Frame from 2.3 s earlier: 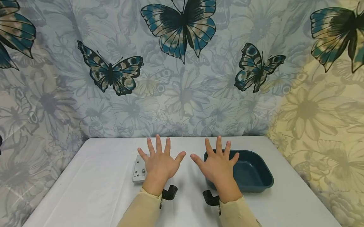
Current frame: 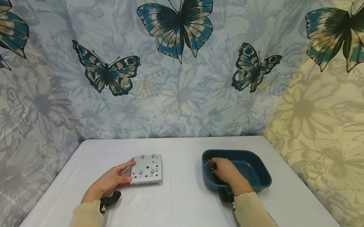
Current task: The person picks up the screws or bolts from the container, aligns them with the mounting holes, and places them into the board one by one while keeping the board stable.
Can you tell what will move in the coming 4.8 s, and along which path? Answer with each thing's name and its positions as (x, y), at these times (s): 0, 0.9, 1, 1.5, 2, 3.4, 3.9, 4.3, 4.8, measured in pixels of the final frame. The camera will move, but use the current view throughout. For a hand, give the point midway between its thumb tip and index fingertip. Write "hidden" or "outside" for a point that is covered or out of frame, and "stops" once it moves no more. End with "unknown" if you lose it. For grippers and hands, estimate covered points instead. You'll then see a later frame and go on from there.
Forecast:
large silver bolt: hidden (205, 147) (196, 146) (162, 159) (154, 164) (148, 166) (149, 166) (150, 167) (152, 167)
right hand: (216, 170) (209, 147) (200, 146) (166, 158) (157, 160) (155, 164) (151, 168) (152, 169) (157, 165)

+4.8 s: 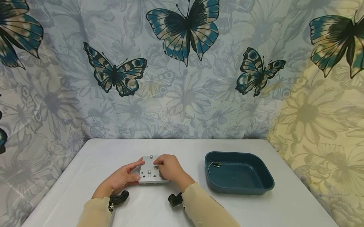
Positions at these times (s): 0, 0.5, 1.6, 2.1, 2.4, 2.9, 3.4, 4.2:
right hand: (161, 165) (180, 148) (215, 168) (214, 170) (215, 174) (215, 175) (215, 175) (218, 156)

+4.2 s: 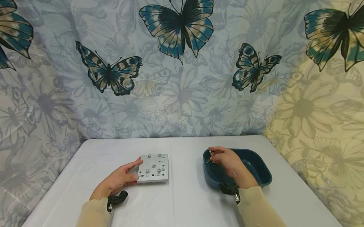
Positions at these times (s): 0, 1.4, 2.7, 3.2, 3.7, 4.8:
small silver screw: (210, 153) (166, 170) (163, 171) stops
right hand: (216, 153) (172, 165) (169, 171) (187, 150) (226, 154) (219, 166)

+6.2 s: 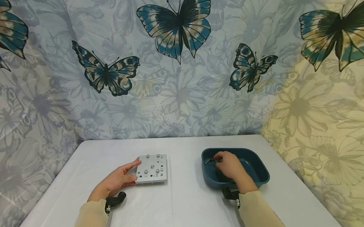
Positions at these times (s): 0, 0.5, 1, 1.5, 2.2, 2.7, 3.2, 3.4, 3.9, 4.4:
silver screw: hidden (212, 152) (192, 148) (171, 158) (163, 163) (162, 163) stops
right hand: (220, 162) (215, 152) (197, 146) (176, 155) (168, 161) (166, 162) (167, 163) (167, 163) (200, 141) (225, 153)

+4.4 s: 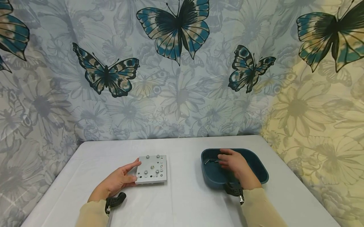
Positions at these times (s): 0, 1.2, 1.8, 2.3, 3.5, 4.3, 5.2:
dark metal screw: hidden hidden hidden hidden (171, 154) (159, 160) (158, 160)
right hand: (224, 153) (220, 167) (219, 168) (222, 165) (176, 151) (164, 158) (163, 159)

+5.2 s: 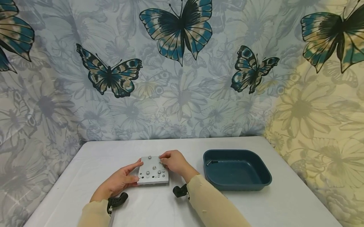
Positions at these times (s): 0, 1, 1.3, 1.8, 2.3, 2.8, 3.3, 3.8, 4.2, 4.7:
black screw: (215, 162) hidden hidden hidden hidden hidden (213, 159) (206, 147) (179, 150) (165, 158)
right hand: (165, 160) (222, 152) (222, 160) (219, 166) (218, 169) (218, 170) (218, 160) (211, 143) (184, 146) (170, 155)

